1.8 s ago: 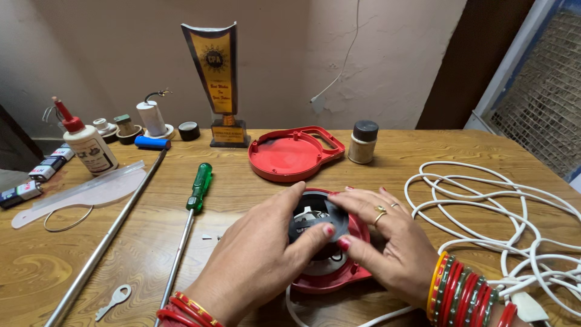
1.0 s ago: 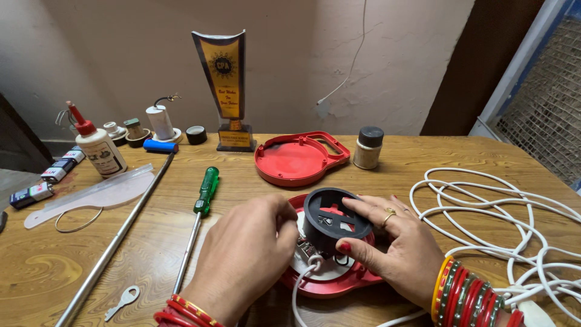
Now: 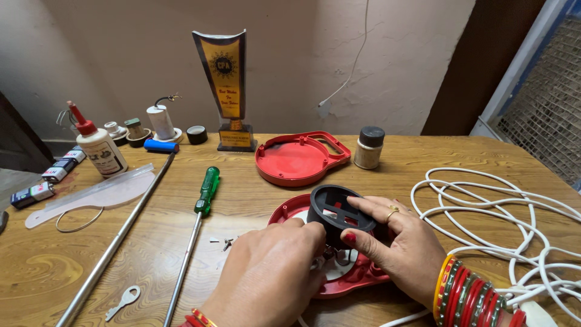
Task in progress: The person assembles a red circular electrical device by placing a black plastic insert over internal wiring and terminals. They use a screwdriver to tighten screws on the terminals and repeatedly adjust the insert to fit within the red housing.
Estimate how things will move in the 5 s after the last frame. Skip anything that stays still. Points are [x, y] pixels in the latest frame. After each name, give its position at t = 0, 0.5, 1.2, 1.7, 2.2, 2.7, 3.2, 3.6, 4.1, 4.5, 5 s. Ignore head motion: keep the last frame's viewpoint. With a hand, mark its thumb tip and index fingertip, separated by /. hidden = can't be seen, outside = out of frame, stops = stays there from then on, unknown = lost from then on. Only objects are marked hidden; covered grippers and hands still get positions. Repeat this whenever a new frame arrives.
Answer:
black round plastic insert: [341, 214] [343, 214] [341, 215] [385, 175] [397, 185] [423, 182] stops
left hand: [320, 272]/[313, 250] [309, 257]/[308, 252] [309, 252]/[308, 238] [307, 255]/[296, 243] [292, 210]/[281, 204] [291, 209]/[283, 204] [294, 214]/[288, 209] [311, 244]/[297, 241] [314, 254]/[303, 243] [315, 255]/[301, 247] [308, 258]/[291, 250]
right hand: [346, 237]/[348, 199] [348, 233]/[349, 198] [347, 239]/[348, 201] [388, 195]/[400, 172] [388, 194]/[419, 180] [409, 190]/[432, 179] [413, 187]/[437, 173] [346, 238]/[349, 215] [336, 256]/[335, 229] stops

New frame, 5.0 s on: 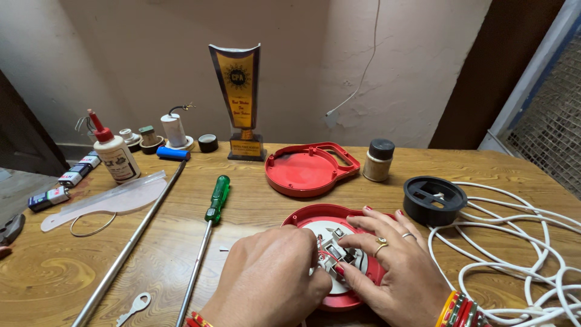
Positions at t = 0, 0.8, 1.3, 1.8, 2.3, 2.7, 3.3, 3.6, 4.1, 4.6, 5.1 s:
left hand: [317, 271]/[300, 262] [282, 231]/[278, 232] [305, 255]/[296, 245] [317, 271]/[304, 253] [287, 239]/[287, 233] [305, 246]/[301, 242] [307, 250]/[301, 244] [305, 250]/[301, 243] [302, 246]/[299, 246] [303, 243]/[297, 242] [306, 249]/[295, 245]

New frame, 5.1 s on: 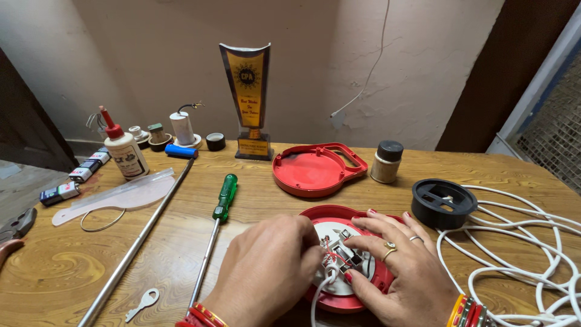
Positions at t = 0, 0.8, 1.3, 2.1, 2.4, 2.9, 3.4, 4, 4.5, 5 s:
left hand: [317, 251]/[306, 247] [317, 271]/[313, 270] [320, 263]/[321, 256] [301, 236]/[302, 231] [323, 245]/[312, 248] [330, 271]/[312, 267] [297, 238]/[298, 235] [302, 244]/[296, 246] [301, 246]/[300, 250] [308, 268]/[321, 231]
right hand: [356, 282]/[353, 246] [352, 280]/[349, 244] [352, 280]/[349, 244] [353, 281]/[350, 246] [352, 280]/[349, 244] [354, 280]/[351, 244] [376, 259]/[373, 230] [379, 259]/[382, 250] [381, 260]/[375, 251] [378, 260]/[370, 248]

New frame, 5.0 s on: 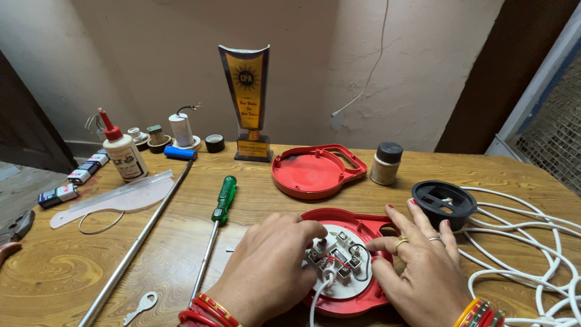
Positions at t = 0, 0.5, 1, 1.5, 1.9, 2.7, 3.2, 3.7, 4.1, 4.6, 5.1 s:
white power cord: [329, 276] [329, 276] [329, 276] [329, 276] [329, 276] [329, 276] [329, 276] [329, 276] [329, 276] [348, 264] [348, 266]
left hand: [308, 269]/[320, 232] [311, 264]/[319, 237] [318, 271]/[321, 244] [332, 268]/[314, 238] [340, 271]/[312, 247] [308, 242]/[316, 220] [315, 252]/[319, 225] [324, 257]/[312, 239] [324, 248]/[312, 244] [330, 267]/[319, 269] [322, 273]/[310, 274]
right hand: [377, 260]/[369, 248] [378, 261]/[370, 245] [378, 260]/[366, 237] [382, 253]/[373, 232] [370, 263]/[368, 249] [372, 266]/[379, 252] [372, 269]/[370, 244] [372, 266]/[366, 232] [371, 268]/[367, 227] [364, 273]/[363, 229] [365, 272]/[362, 229]

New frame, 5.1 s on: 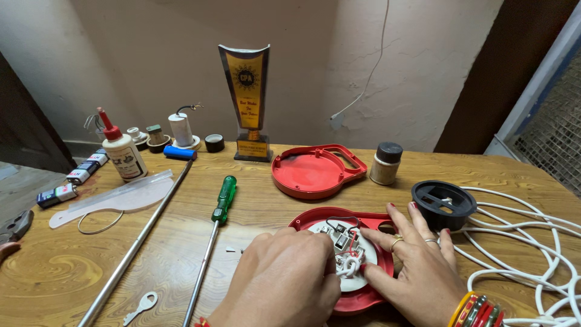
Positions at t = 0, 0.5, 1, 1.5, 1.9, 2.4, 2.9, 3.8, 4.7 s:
white power cord: [350, 265] [327, 265] [337, 287] [335, 294] [341, 300] stops
left hand: [323, 273]/[310, 274] [315, 274]/[318, 256] [315, 301]/[328, 276] [313, 313]/[314, 291] [311, 248]/[299, 249] [306, 250]/[314, 238] [314, 249]/[312, 241] [310, 259]/[302, 249] [314, 258]/[302, 246]

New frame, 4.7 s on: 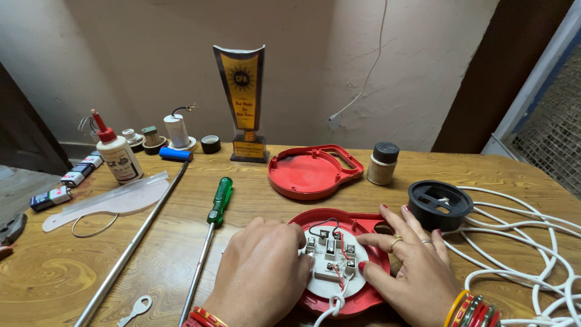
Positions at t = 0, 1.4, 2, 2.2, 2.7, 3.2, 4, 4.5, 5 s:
white power cord: [336, 304] [336, 304] [336, 304] [336, 304] [346, 282] [344, 279] [341, 285] [332, 297] [332, 297]
left hand: [308, 260]/[296, 248] [305, 260]/[302, 241] [315, 255]/[310, 248] [318, 255]/[312, 250] [332, 291]/[321, 291] [329, 279]/[317, 289] [329, 283]/[321, 291] [313, 257]/[305, 259] [323, 271]/[332, 264]
right hand: [363, 268]/[358, 238] [363, 269]/[357, 242] [366, 276]/[362, 264] [360, 285]/[351, 275] [359, 286]/[354, 274] [364, 288]/[357, 277] [355, 281]/[355, 277] [354, 280]/[354, 272] [356, 275]/[353, 262]

